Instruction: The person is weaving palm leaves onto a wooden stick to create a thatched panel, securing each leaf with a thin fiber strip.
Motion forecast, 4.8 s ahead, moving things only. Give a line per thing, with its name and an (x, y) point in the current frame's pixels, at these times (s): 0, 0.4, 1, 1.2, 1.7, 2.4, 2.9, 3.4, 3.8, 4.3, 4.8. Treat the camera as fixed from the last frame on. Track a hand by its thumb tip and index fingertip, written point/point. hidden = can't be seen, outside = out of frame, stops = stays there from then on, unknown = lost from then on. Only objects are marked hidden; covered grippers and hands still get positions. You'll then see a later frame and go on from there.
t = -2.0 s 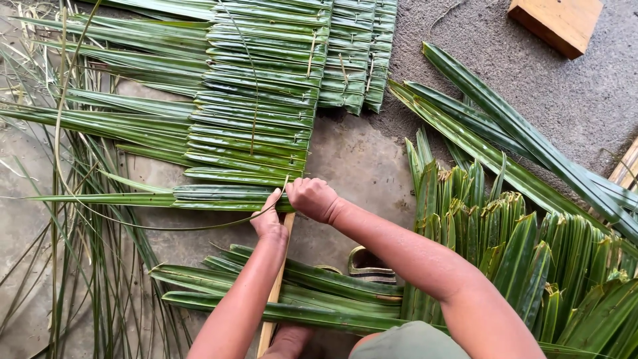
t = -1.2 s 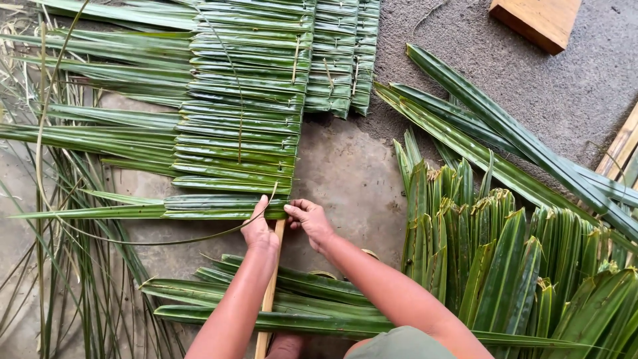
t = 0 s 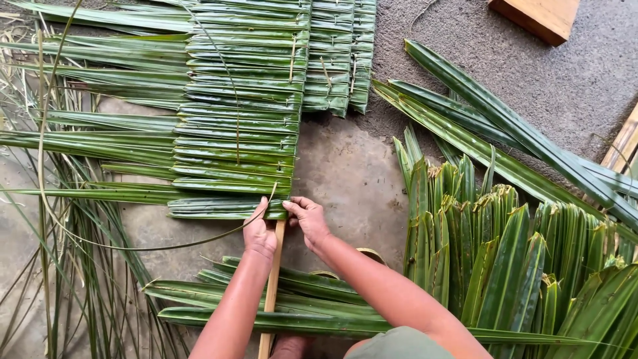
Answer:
left hand: (266, 197)/(271, 199) (268, 191)/(269, 199) (261, 216)/(258, 219) (272, 210)/(274, 203) (274, 206)/(275, 198) (264, 201)/(262, 195) (262, 188)/(260, 194) (264, 188)/(262, 194) (265, 187)/(263, 194) (265, 188)/(263, 193) (254, 208)/(250, 218)

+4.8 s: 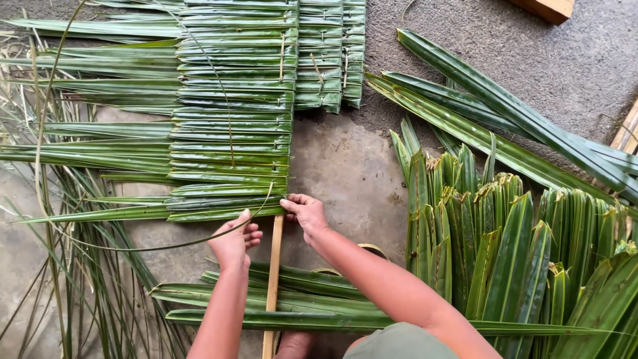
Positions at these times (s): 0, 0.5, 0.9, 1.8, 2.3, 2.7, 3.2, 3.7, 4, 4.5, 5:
folded green palm leaf: (196, 209) (195, 205) (194, 200) (187, 202) (186, 201) (186, 195) (182, 196) (187, 200) (182, 199) (172, 199) (188, 196)
long thin fiber strip: (37, 165) (37, 165) (37, 165) (37, 165) (37, 165) (37, 165) (37, 165) (37, 165) (37, 165) (1, 199) outside
left hand: (250, 210)/(248, 220) (254, 204)/(251, 212) (256, 202)/(251, 209) (261, 197)/(255, 202) (258, 196)/(254, 202) (255, 191)/(252, 198) (264, 189)/(257, 196) (266, 186)/(260, 190) (263, 188)/(260, 195) (256, 178)/(255, 193) (268, 186)/(266, 197)
right hand: (280, 200)/(284, 198) (285, 201)/(285, 195) (281, 196)/(285, 191) (261, 190)/(270, 184) (260, 185)/(270, 181) (267, 188)/(276, 185) (269, 186)/(274, 187) (272, 188)/(277, 186) (275, 186)/(287, 190) (226, 157)/(226, 148) (244, 146)/(248, 143)

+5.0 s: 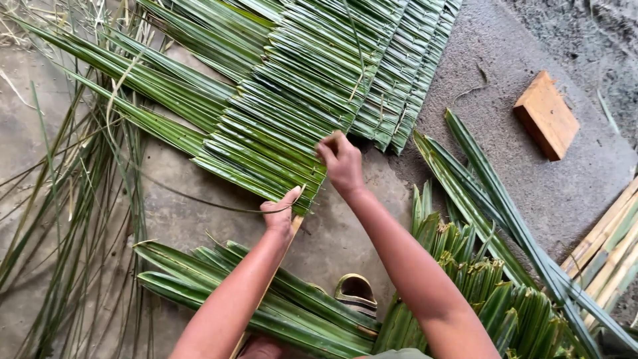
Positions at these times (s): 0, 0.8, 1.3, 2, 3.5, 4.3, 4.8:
folded green palm leaf: (221, 168) (221, 169) (220, 167) (220, 168) (234, 167) (231, 165) (228, 170)
long thin fiber strip: (108, 120) (132, 151) (106, 201) (93, 221) (145, 206) (146, 205) (148, 211)
right hand: (316, 149)/(320, 147) (309, 191)/(313, 190) (308, 192)/(311, 192) (309, 192)/(311, 191) (312, 195)/(313, 199) (309, 195)/(311, 202) (321, 199)/(320, 204)

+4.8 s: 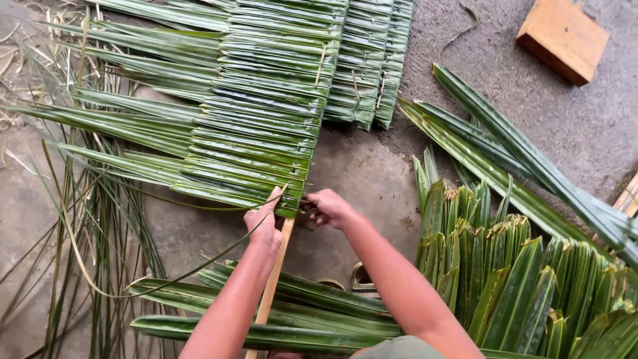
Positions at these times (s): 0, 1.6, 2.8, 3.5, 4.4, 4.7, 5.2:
long thin fiber strip: (80, 259) (300, 319) (323, 208) (332, 202) (330, 195) (330, 196) (212, 153)
left hand: (281, 186)/(273, 196) (260, 189)/(247, 213) (251, 188)/(252, 201) (254, 189)/(248, 205) (262, 184)/(258, 199) (260, 187)/(259, 199) (279, 197)/(276, 210)
right hand: (304, 194)/(305, 199) outside (216, 190)/(219, 185) (230, 185)/(230, 183) (226, 186)/(227, 182) (228, 187)/(230, 183) (293, 226)/(267, 221)

